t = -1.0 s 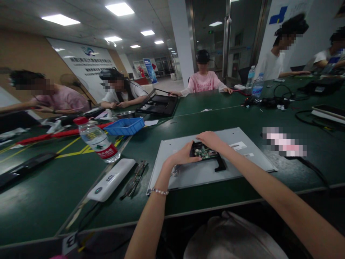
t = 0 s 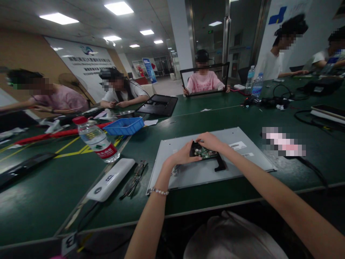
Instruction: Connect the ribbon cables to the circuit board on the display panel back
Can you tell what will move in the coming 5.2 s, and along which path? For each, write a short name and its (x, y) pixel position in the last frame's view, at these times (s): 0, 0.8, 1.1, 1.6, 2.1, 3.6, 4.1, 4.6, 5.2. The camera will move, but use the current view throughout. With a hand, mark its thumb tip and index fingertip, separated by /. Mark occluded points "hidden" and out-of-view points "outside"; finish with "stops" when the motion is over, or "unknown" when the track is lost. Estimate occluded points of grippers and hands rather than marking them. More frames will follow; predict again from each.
white flat ribbon cable: hidden (226, 147) (226, 147) (223, 147) (220, 148) stops
gray wire cable: hidden (185, 163) (185, 160) (187, 160) (176, 170) stops
right hand: (200, 142)/(195, 142) (229, 145)/(225, 142) (228, 147)/(224, 144) (224, 145)/(222, 145) (222, 147)/(217, 144) (220, 150)/(218, 149) stops

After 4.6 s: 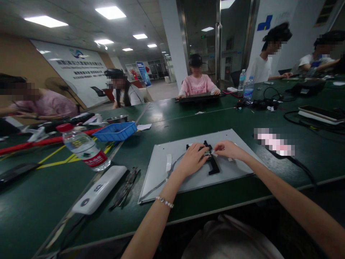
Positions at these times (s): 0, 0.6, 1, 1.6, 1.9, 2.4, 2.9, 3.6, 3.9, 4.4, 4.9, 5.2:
white tape strip: (169, 163) (169, 163) (169, 163) (167, 165) (177, 168) (175, 170) (176, 173) (177, 169) (182, 166) (175, 166) (169, 166) hidden
left hand: (208, 157)/(211, 149) (203, 153)/(206, 145) (170, 155)/(171, 148) (167, 155)/(167, 157) (173, 160)/(173, 162) (173, 168)/(176, 165) (175, 169)/(175, 166) (173, 166)/(173, 162) (185, 171)/(184, 167) (165, 161)/(169, 161) (173, 162)/(176, 160) (189, 148)/(191, 143)
right hand: (216, 153)/(214, 152) (216, 153)/(213, 153) (215, 154)/(213, 153) (214, 150)/(209, 149) (195, 169)/(188, 163) (179, 188)/(176, 178) (180, 199)/(177, 182) (217, 151)/(214, 152) (217, 154)/(215, 153) (217, 154)/(216, 154) (220, 152)/(219, 152) (220, 152)/(218, 152)

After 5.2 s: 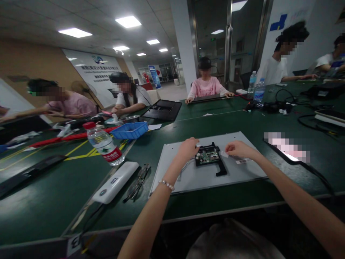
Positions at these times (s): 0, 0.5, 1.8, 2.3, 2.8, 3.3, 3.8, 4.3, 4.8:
gray wire cable: (182, 168) (184, 165) (172, 178) (167, 182) (167, 182) (179, 172) stops
left hand: (197, 148)/(199, 143) (198, 145)/(200, 146) (201, 144)/(202, 146) (204, 146)/(206, 147) (208, 145)/(210, 145) (206, 140)/(209, 139) (214, 154)/(221, 152) (216, 158)/(222, 157) (216, 158)/(223, 156)

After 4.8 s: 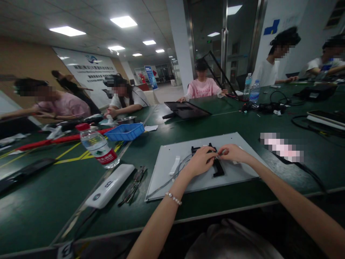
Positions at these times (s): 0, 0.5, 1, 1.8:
left hand: (213, 159)/(220, 156) (185, 153)/(189, 147) (179, 160)/(180, 158) (177, 157)/(176, 156)
right hand: (220, 158)/(218, 156) (222, 152)/(218, 153) (221, 152)/(218, 155) (196, 164)/(188, 159)

